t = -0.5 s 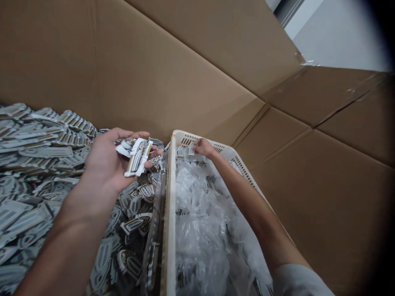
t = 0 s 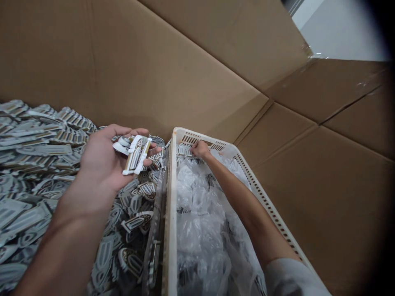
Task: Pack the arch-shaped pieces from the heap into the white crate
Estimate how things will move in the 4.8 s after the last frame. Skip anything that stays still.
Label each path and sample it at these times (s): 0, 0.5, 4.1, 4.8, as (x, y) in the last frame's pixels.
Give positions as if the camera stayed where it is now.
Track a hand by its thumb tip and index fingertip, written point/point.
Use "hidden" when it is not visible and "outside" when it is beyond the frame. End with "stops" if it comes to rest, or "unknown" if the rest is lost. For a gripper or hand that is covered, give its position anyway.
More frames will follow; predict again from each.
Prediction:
white arch-shaped piece: (136, 155) (137, 155) (158, 148) (206, 154)
small bunch of white arch-shaped pieces: (122, 146) (123, 147) (136, 152) (128, 148)
left hand: (135, 133)/(141, 129) (136, 131)/(146, 128) (149, 148)/(145, 134) (139, 144)/(134, 134)
right hand: (192, 151)/(192, 150) (190, 150)/(192, 151) (160, 158)/(162, 156) (204, 154)/(205, 157)

